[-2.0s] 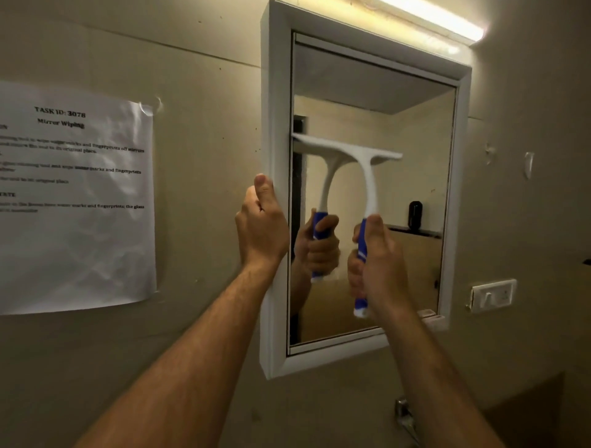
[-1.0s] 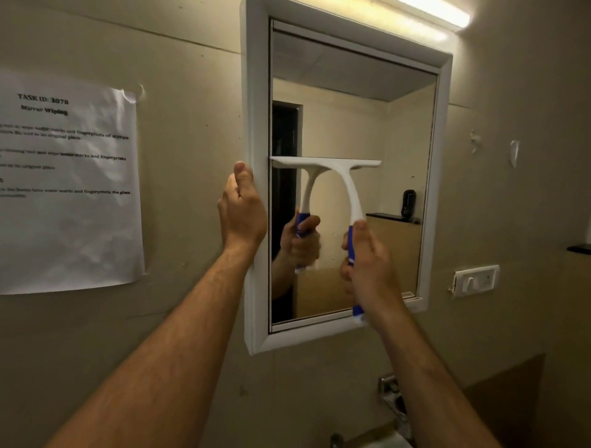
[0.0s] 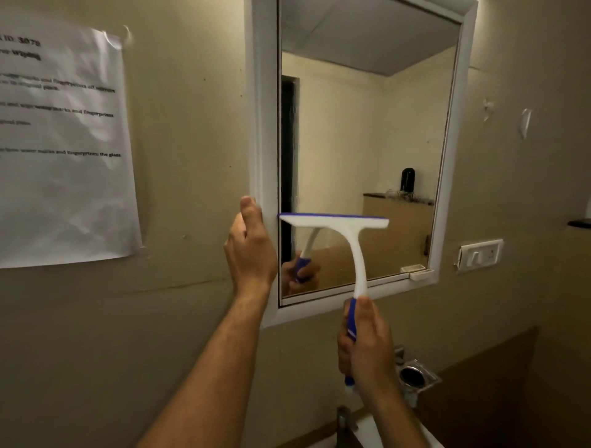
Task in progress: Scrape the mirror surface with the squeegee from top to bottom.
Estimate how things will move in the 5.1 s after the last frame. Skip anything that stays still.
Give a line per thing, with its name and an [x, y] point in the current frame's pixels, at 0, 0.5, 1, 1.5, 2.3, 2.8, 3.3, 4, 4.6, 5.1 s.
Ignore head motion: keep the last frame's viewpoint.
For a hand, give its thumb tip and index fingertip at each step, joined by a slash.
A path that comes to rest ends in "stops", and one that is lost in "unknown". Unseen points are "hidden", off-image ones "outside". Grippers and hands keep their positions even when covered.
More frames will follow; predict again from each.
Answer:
white squeegee with blue handle: [360, 277] [358, 282] [364, 274] [362, 280] [356, 322] [361, 323] [358, 319] [362, 351] [362, 347] [360, 334]
left hand: [244, 199]/[256, 204] [246, 208]/[263, 239] [245, 209]/[263, 238] [244, 208]/[263, 238] [245, 208]/[260, 240] [246, 208]/[265, 236] [244, 210]/[262, 218] [245, 212]/[268, 230] [246, 211]/[263, 232] [244, 212]/[262, 232]
right hand: [362, 297]/[339, 316] [359, 308]/[337, 319] [368, 299]/[347, 312] [367, 303]/[346, 318] [358, 347]/[338, 364] [363, 347]/[349, 365] [360, 344]/[342, 360] [365, 374]/[354, 394] [365, 373]/[353, 391] [361, 359]/[349, 377]

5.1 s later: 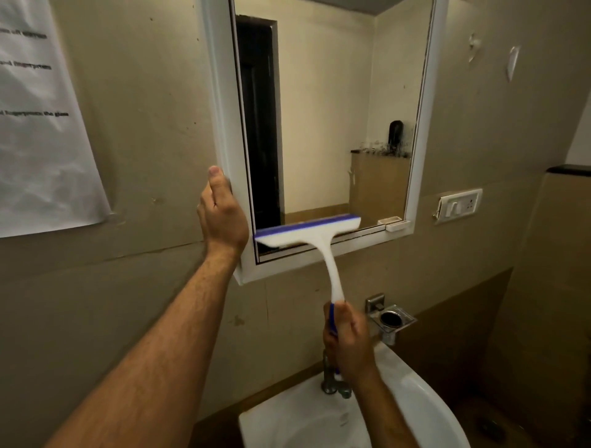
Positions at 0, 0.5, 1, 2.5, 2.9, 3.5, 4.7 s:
white squeegee with blue handle: [335, 283] [340, 214] [359, 187] [367, 231] [377, 185] [390, 190] [398, 198]
left hand: [211, 170]/[232, 190] [211, 170]/[233, 190] [213, 170]/[237, 189] [213, 120]/[234, 141] stops
right hand: [336, 305]/[326, 321] [344, 234]/[328, 247] [364, 201]/[340, 221] [372, 249]/[353, 266] [383, 198]/[361, 224] [396, 201]/[372, 228] [405, 208]/[379, 237]

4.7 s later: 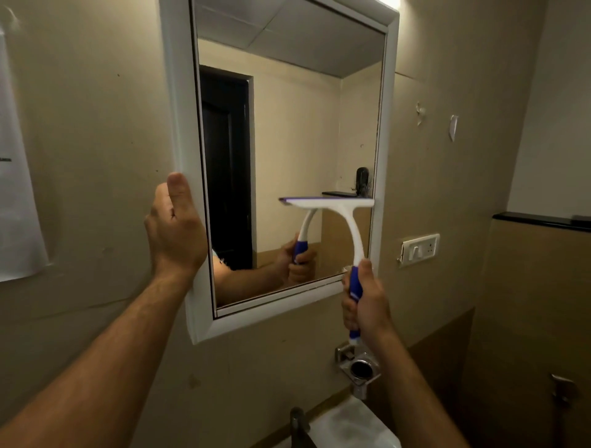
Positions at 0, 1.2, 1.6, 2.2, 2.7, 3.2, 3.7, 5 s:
white squeegee with blue handle: [358, 248] [361, 219] [362, 275] [365, 314] [328, 326] [294, 326] [292, 321] [297, 130]
left hand: [169, 173]/[192, 195] [158, 174]/[182, 202] [161, 174]/[180, 202] [166, 178]/[186, 202] [169, 181]/[188, 205] [170, 180]/[189, 206] [170, 184]/[188, 210] [149, 61]/[177, 93]
right hand: [364, 259]/[342, 287] [367, 232]/[345, 260] [368, 283]/[349, 313] [369, 324]/[353, 353] [330, 340]/[313, 366] [291, 346]/[277, 373] [290, 342]/[274, 367] [302, 137]/[278, 171]

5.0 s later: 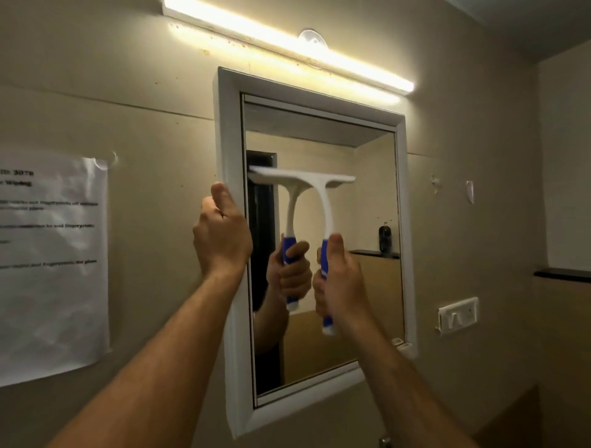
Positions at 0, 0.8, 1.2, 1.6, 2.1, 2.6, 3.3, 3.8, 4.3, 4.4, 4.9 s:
white squeegee with blue handle: [329, 226] [361, 248] [377, 193] [397, 256] [399, 283] [399, 172] [391, 178] [400, 290] [401, 293] [403, 318] [403, 313]
left hand: [212, 184]/[228, 200] [217, 187]/[231, 205] [324, 230]/[348, 242] unknown
right hand: [334, 232]/[313, 261] [364, 261]/[351, 281] [382, 201]/[366, 215] [400, 266]/[386, 282] [404, 294]/[389, 311] [408, 173]/[392, 195] [396, 180]/[381, 202] [406, 301]/[390, 317] [406, 302]/[393, 321] [409, 330]/[392, 345] [407, 327]/[392, 342]

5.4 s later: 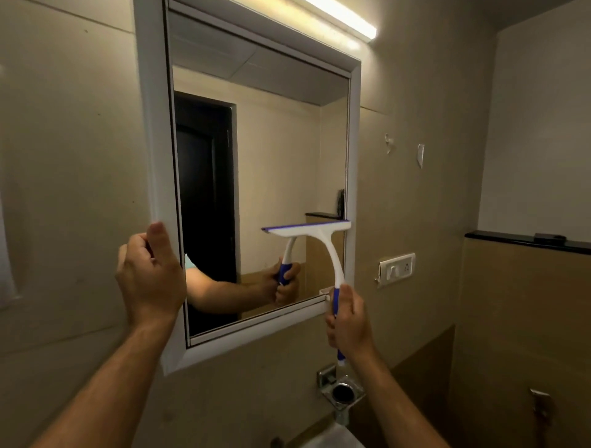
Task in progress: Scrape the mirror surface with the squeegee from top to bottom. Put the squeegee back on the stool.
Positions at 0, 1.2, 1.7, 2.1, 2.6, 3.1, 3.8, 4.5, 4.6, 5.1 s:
white squeegee with blue handle: [339, 275] [330, 295] [311, 303] [291, 361] [272, 326] [273, 300] [262, 92] [269, 197] [269, 212] [275, 316]
left hand: [151, 225]/[160, 253] [150, 231]/[163, 250] [149, 233]/[165, 248] [147, 235]/[164, 249] [144, 235]/[164, 249] [143, 238]/[163, 253] [140, 173]/[159, 193] [134, 182]/[158, 197] [136, 191]/[156, 197] [121, 268]/[120, 253]
right hand: [342, 284]/[326, 297] [335, 305]/[320, 320] [315, 317]/[301, 330] [295, 379]/[282, 396] [274, 346]/[263, 359] [276, 317]/[264, 333] [272, 93]/[253, 117] [276, 203]/[258, 222] [276, 221]/[260, 242] [279, 326]/[263, 342]

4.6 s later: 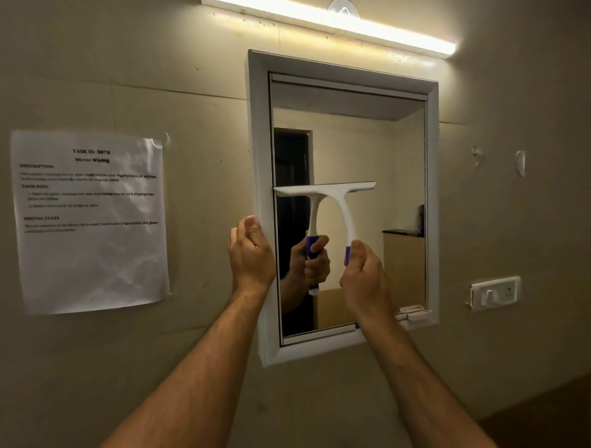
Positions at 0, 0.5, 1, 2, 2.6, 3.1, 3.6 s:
white squeegee with blue handle: [350, 233] [357, 327] outside outside outside outside outside
left hand: [247, 218]/[259, 222] [238, 277]/[235, 265] outside/[118, 431] outside outside outside outside
right hand: [357, 240]/[342, 259] [361, 337]/[346, 351] outside outside outside outside outside

